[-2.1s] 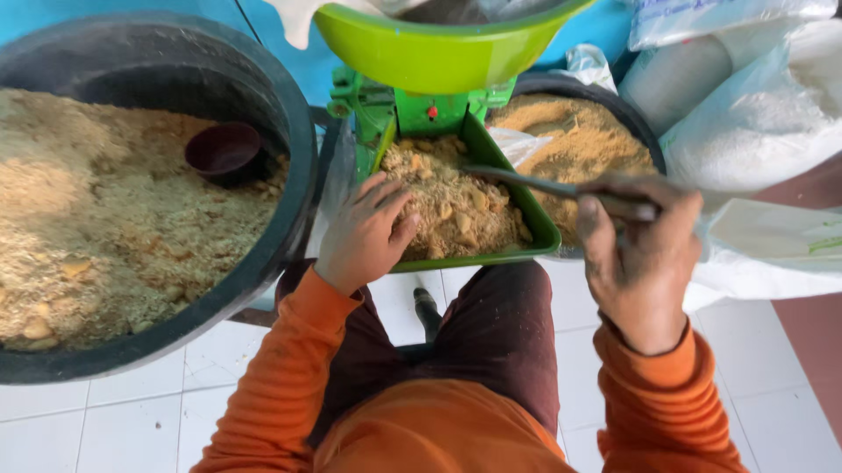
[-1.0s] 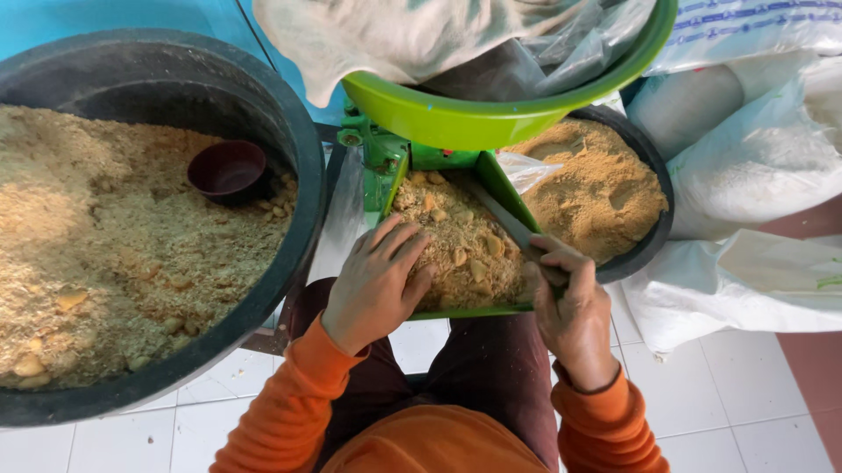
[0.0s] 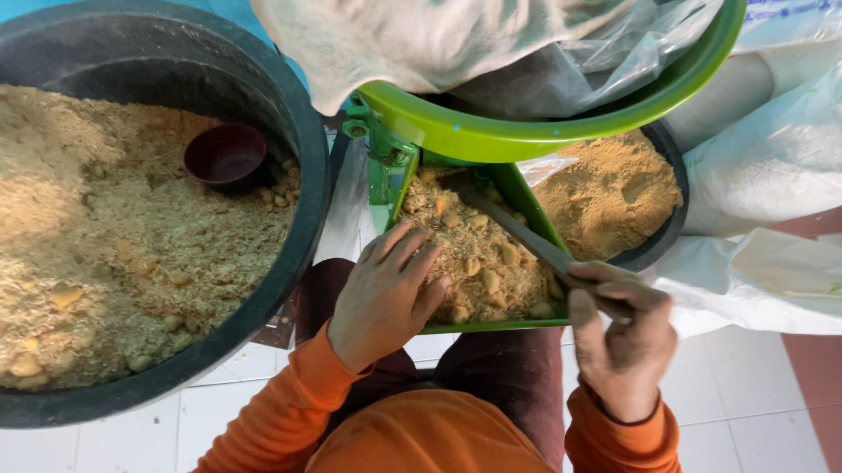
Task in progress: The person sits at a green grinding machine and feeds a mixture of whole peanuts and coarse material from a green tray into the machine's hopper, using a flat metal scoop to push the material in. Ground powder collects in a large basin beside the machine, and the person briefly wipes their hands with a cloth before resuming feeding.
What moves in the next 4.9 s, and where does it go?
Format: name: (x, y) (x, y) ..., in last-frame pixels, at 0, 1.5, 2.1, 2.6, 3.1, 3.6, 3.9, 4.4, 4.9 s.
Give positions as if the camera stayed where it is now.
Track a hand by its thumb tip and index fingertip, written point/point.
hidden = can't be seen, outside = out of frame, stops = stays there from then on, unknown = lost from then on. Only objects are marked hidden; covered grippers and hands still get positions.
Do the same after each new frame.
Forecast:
long flat spatula: (533, 243) (545, 264) (548, 260) (621, 268) (669, 300) (654, 319) (649, 319) (644, 320) (607, 270)
left hand: (445, 281)/(436, 242) (444, 286)/(435, 248) (447, 285)/(438, 248) (452, 290)/(449, 254) (518, 282)/(530, 258) (445, 324)/(460, 298) (416, 345)/(426, 317) (419, 207)/(428, 206) (442, 231)/(437, 234)
right hand: (573, 284)/(605, 280) (583, 300)/(617, 308) (602, 310)/(634, 314) (741, 362)/(757, 356) (791, 400)/(796, 387) (775, 405)/(790, 389) (756, 402)/(781, 379) (751, 410)/(779, 392) (674, 303)/(708, 309)

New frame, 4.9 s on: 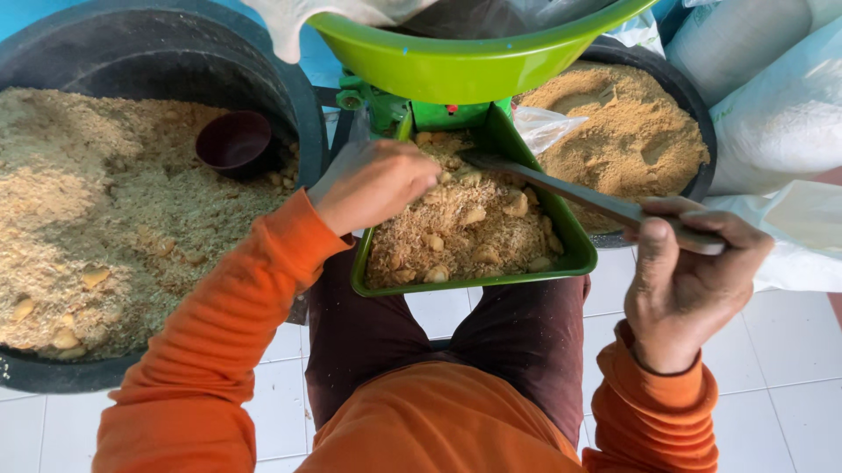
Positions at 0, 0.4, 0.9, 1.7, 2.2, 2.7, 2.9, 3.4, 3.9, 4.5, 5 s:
long flat spatula: (589, 200) (573, 174) (566, 186) (609, 229) (558, 198) (518, 188) (518, 182) (569, 220) (513, 189) (485, 180) (518, 186)
left hand: (426, 180)/(421, 184) (425, 129)/(439, 112) (425, 144)/(424, 141) (474, 141)/(473, 132) (482, 138)/(479, 134) (403, 186)/(395, 169) (405, 194)/(397, 176) (469, 117)/(457, 108) (427, 213)/(414, 195) (437, 237)/(425, 211) (445, 244)/(431, 205)
right hand: (658, 225)/(695, 229) (604, 194)/(646, 186) (611, 220)/(640, 214) (687, 287)/(733, 289) (584, 228)/(627, 225) (546, 221)/(569, 216) (552, 220)/(571, 213) (635, 272)/(668, 278) (545, 234)/(567, 230) (527, 219)/(545, 217) (561, 232)/(581, 231)

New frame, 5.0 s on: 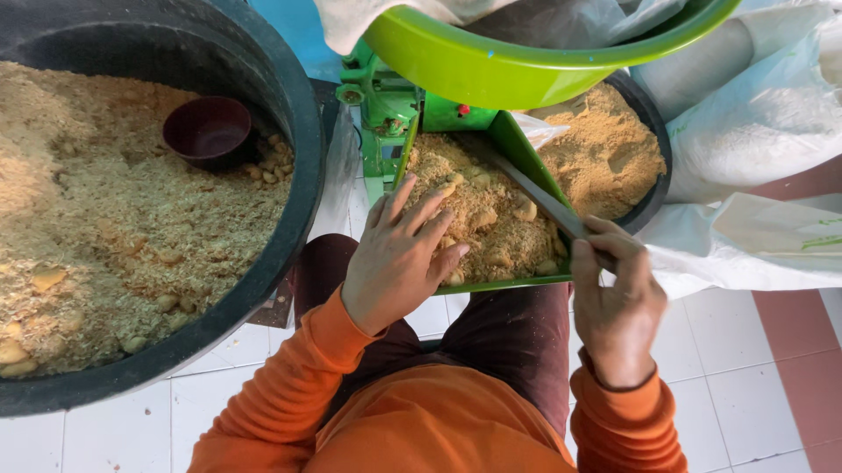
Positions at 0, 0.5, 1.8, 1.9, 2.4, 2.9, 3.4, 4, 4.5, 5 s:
long flat spatula: (539, 198) (541, 199) (524, 188) (523, 188) (522, 191) (551, 198) (522, 197) (552, 200) (524, 192) (531, 188)
left hand: (462, 252)/(447, 213) (467, 256)/(446, 208) (454, 258)/(449, 229) (453, 260)/(448, 232) (450, 262)/(446, 233) (453, 264)/(446, 229) (453, 263)/(446, 226) (450, 261)/(444, 227) (446, 259)/(441, 229) (435, 255)/(436, 229)
right hand: (580, 244)/(601, 244) (579, 235)/(596, 230) (552, 234)/(561, 225) (544, 225)/(553, 213) (537, 219)/(545, 208) (612, 234)/(619, 220) (544, 234)/(550, 221) (591, 241)/(593, 225) (536, 226)/(539, 209) (551, 223)/(555, 206)

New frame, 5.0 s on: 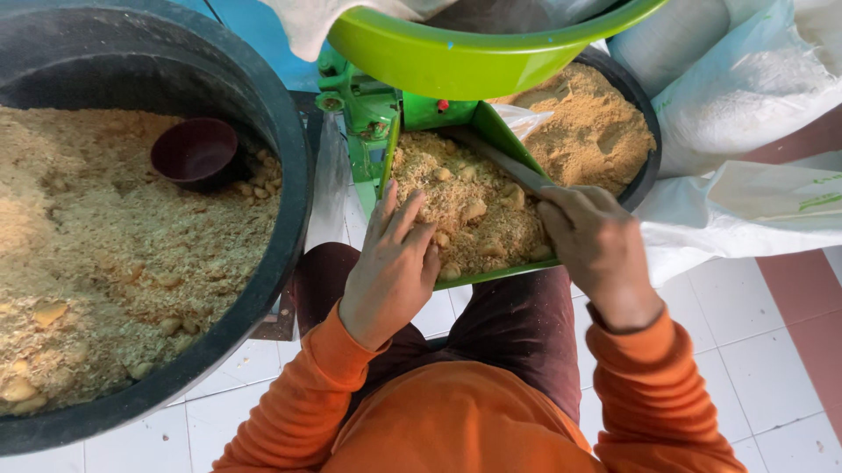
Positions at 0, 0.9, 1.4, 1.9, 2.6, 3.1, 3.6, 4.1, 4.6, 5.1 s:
long flat spatula: (520, 173) (527, 178) (557, 179) (635, 203) (568, 198) (560, 189) (542, 193) (512, 176) (555, 176) (524, 181)
right hand: (544, 206)/(546, 189) (551, 214)/(557, 203) (594, 212)/(609, 201) (715, 244)/(758, 246) (624, 228)/(667, 229) (598, 213)/(636, 214) (576, 209)/(612, 220) (530, 209)/(544, 203) (620, 216)/(655, 212) (568, 209)/(598, 203)

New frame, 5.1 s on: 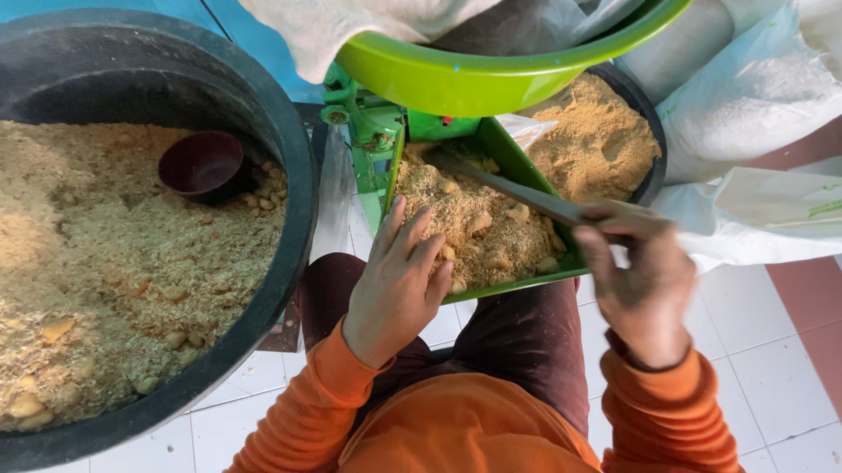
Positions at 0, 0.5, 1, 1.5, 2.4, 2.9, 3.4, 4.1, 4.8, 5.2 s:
long flat spatula: (529, 197) (516, 194) (568, 200) (550, 198) (509, 191) (534, 196) (593, 206) (526, 205) stops
left hand: (449, 266)/(440, 237) (448, 264)/(438, 235) (449, 265)/(439, 236) (450, 267)/(440, 237) (451, 268)/(441, 236) (451, 267)/(443, 236) (450, 268)/(442, 241) (446, 229)/(408, 164) (288, 277)/(254, 237) (269, 285)/(240, 215)
right hand: (574, 226)/(604, 221) (553, 237)/(571, 231) (658, 233)/(677, 229) (616, 229)/(639, 231) (530, 231)/(541, 222) (581, 233)/(597, 224) (703, 240)/(728, 242) (678, 243)/(671, 240) (675, 237)/(669, 245) (675, 235)/(671, 241)

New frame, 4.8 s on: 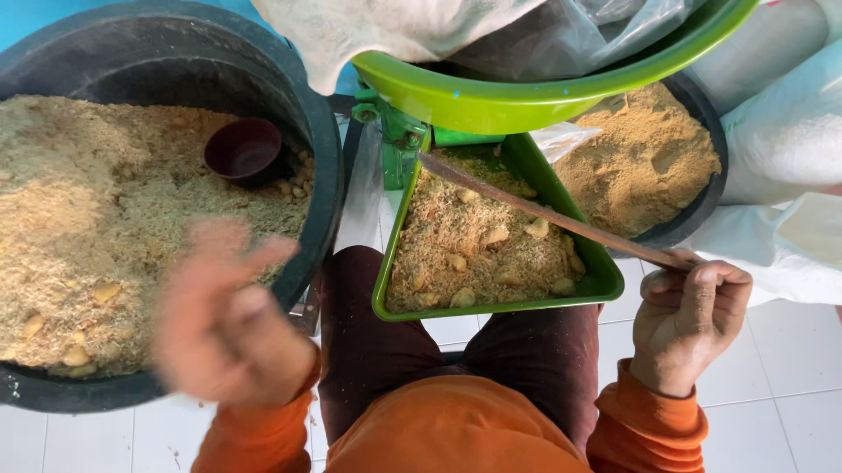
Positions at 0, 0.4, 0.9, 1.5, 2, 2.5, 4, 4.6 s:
long flat spatula: (553, 217) (557, 222) (645, 251) (584, 237) (548, 235) (544, 237) (692, 283) (546, 219)
left hand: (289, 280)/(258, 242) (271, 286)/(247, 220) (419, 280)/(413, 244) (461, 264)/(458, 229) (463, 267)/(458, 232) (464, 265)/(459, 231) (471, 270)/(465, 228) (469, 271)/(463, 228)
right hand: (709, 272)/(703, 279) (710, 270)/(705, 275) (817, 312)/(821, 321) (653, 280)/(683, 285) (616, 287)/(651, 288) (586, 269)/(613, 267) (797, 338)/(810, 339) (583, 272)/(600, 268)

